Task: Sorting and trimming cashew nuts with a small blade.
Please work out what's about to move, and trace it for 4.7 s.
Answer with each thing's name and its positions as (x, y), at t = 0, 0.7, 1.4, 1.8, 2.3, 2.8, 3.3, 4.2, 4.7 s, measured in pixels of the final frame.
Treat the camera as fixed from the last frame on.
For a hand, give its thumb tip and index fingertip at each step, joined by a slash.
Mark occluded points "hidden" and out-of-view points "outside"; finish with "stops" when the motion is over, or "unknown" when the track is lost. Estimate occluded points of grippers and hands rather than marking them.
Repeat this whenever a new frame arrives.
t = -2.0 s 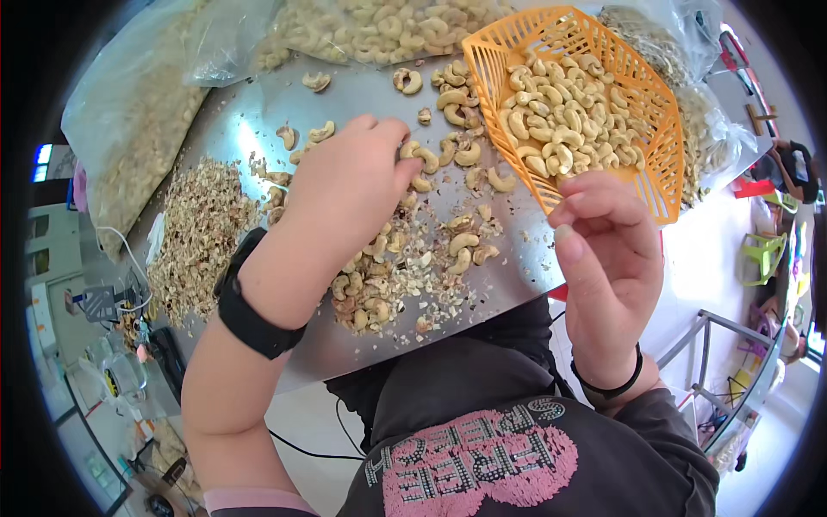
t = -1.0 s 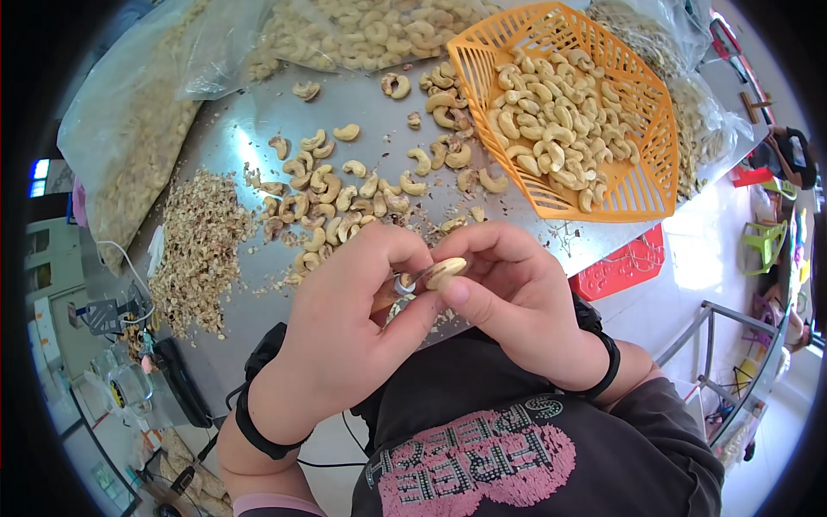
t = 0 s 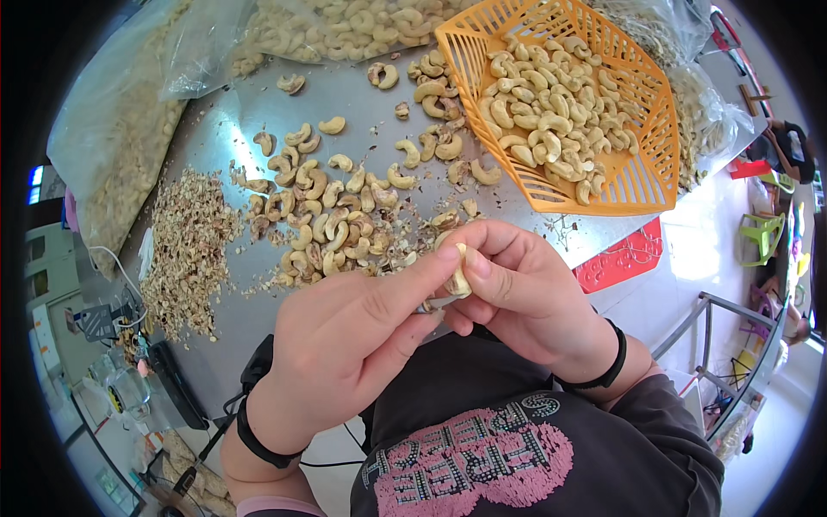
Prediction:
small wooden-handled blade: (428, 305) (428, 317) (418, 307) (426, 322) (406, 302) (401, 307) (417, 315) (406, 314) (411, 310)
pale cashew nut: (459, 274) (460, 287) (459, 287) (453, 303) (441, 291) (442, 281) (442, 296) (446, 292) (439, 307)
left hand: (411, 316)/(436, 261) (421, 328)/(446, 276) (418, 326)/(442, 268) (418, 325)/(451, 276) (431, 324)/(440, 257) (409, 322)/(403, 240) (414, 331)/(415, 262) (402, 330)/(410, 246) (404, 328)/(421, 261)
right hand: (478, 252)/(445, 255) (478, 261)/(448, 270) (478, 261)/(447, 267) (470, 276)/(442, 275) (458, 276)/(427, 274) (459, 279)/(426, 272) (464, 291)/(424, 284) (463, 286)/(427, 259) (458, 301)/(422, 281)

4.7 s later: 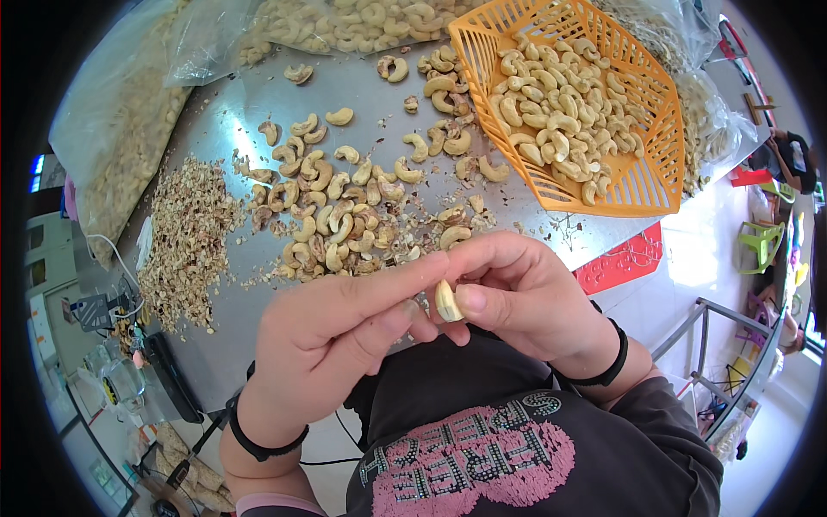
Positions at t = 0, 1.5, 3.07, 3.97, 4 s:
small wooden-handled blade: (419, 304) hidden (414, 299) (381, 295) (381, 297)
left hand: (411, 321)/(430, 255) (328, 178)/(322, 146) (415, 316)/(431, 234) (411, 310)/(411, 281) (412, 310)/(412, 283)
right hand: (467, 295)/(430, 275) (605, 192)/(631, 143) (456, 308)/(450, 266) (447, 314)/(455, 267) (449, 315)/(455, 268)

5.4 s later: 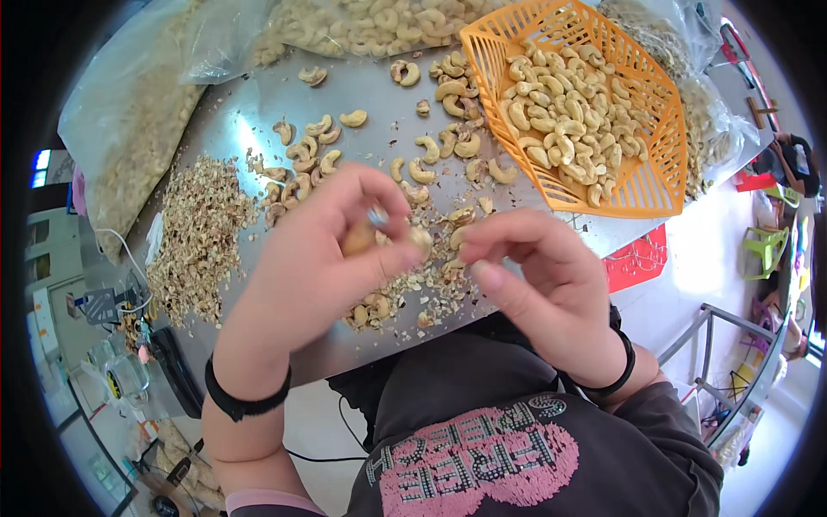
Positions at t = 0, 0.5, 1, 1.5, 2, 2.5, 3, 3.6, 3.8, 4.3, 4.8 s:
small wooden-handled blade: (376, 218) (393, 271) (401, 271) (446, 307) (443, 337) (435, 318) (427, 300) (437, 332) (432, 312) (432, 327) (429, 324)
cashew nut with brown skin patches: (419, 243) (445, 296) (448, 305) (471, 277) (473, 313) (465, 298) (468, 286) (462, 315) (460, 307) (458, 300) (456, 312)
left hand: (415, 254)/(395, 217) (436, 296)/(413, 253) (429, 288)/(423, 250) (438, 327)/(441, 248) (439, 349)/(447, 255) (438, 315)/(463, 252) (427, 319)/(444, 259) (444, 350)/(447, 255) (431, 327)/(455, 250) (441, 340)/(429, 234) (441, 338)/(442, 264)
right hand: (482, 276)/(479, 239) (445, 315)/(436, 277) (451, 328)/(434, 289) (468, 313)/(463, 251) (472, 356)/(470, 295) (452, 340)/(465, 284) (466, 324)/(463, 266) (464, 361)/(453, 301) (453, 349)/(455, 289) (455, 341)/(451, 278) (448, 352)/(451, 295)

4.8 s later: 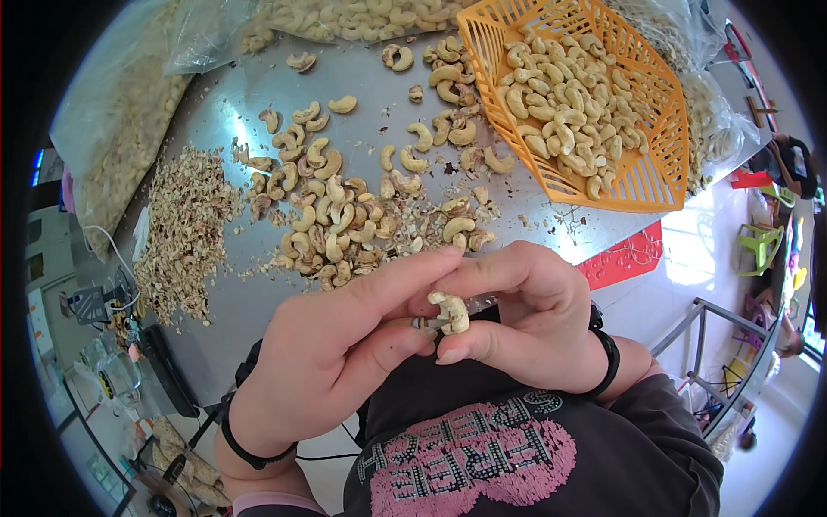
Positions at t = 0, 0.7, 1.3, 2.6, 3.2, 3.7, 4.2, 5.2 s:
small wooden-handled blade: (423, 323) (412, 295) (378, 282) hidden (419, 299) (416, 301) (412, 304) (405, 330)
cashew nut with brown skin patches: (452, 311) (448, 290) (437, 297) (461, 291) (461, 283) (455, 295) (454, 291) (450, 315)
left hand: (435, 338)/(436, 258) (413, 311)/(430, 252) (411, 299)/(413, 264) (423, 325)/(452, 259) (412, 316)/(439, 256) (406, 312)/(434, 264) (409, 327)/(437, 252) (405, 349)/(432, 287)
right hand: (443, 353)/(446, 292) (445, 334)/(458, 263) (435, 326)/(445, 278) (448, 321)/(465, 275) (452, 311)/(469, 274) (444, 318)/(465, 288) (443, 314)/(465, 279) (441, 334)/(460, 295)

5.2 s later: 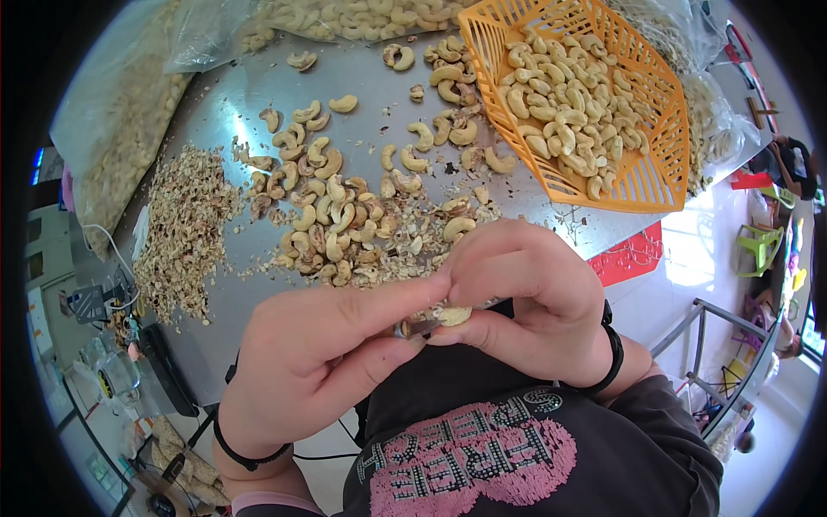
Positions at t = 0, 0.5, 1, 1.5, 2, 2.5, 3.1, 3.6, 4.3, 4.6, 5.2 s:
small wooden-handled blade: (406, 330) (399, 322) (411, 314) (420, 297) (415, 301) (411, 306) (412, 306) (413, 307) hidden hidden (291, 418)
cashew nut with brown skin patches: (451, 314) (450, 310) (456, 289) (454, 270) (449, 289) (448, 285) (454, 281) (452, 286) (643, 147) hidden hidden
left hand: (406, 348)/(433, 287) (399, 343)/(423, 282) (401, 337)/(427, 281) (421, 318)/(435, 237) (411, 314)/(439, 257) (412, 320)/(435, 250) (400, 303)/(426, 253) (414, 323)/(436, 253) (287, 281)/(318, 241) unknown
right hand: (442, 333)/(461, 294) (441, 328)/(459, 294) (464, 306)/(463, 263) (479, 261)/(450, 261) (473, 256)/(427, 301) (473, 249)/(423, 293) (473, 234)/(447, 306) (472, 243)/(435, 309) (671, 153)/(625, 155) (672, 245)/(674, 166) (578, 482)/(584, 486)

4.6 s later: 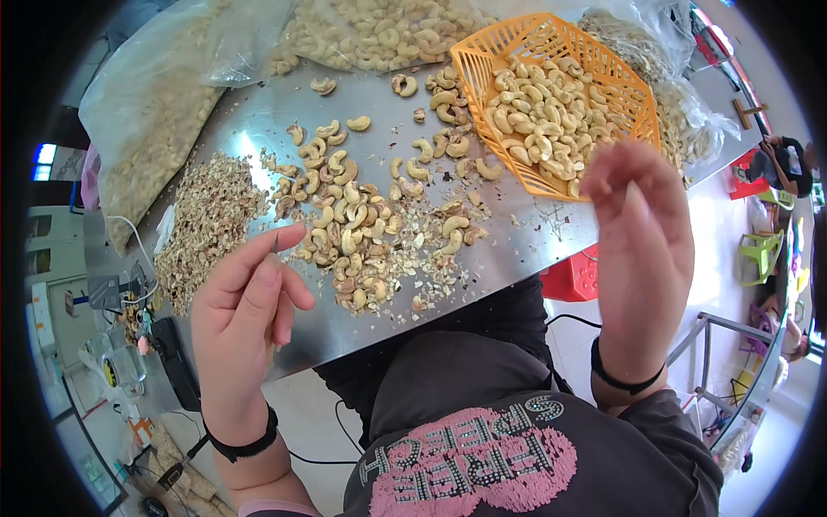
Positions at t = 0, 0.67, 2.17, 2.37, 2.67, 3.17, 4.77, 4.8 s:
small wooden-handled blade: hidden (302, 381) hidden hidden hidden hidden (402, 248) (402, 249)
right hand: (625, 203)/(623, 145) (573, 431)/(579, 434) (503, 313)/(496, 298) (499, 303)/(494, 289) (493, 282)/(487, 270) (497, 265)/(489, 257) (443, 284)/(441, 249) (444, 284)/(441, 253)

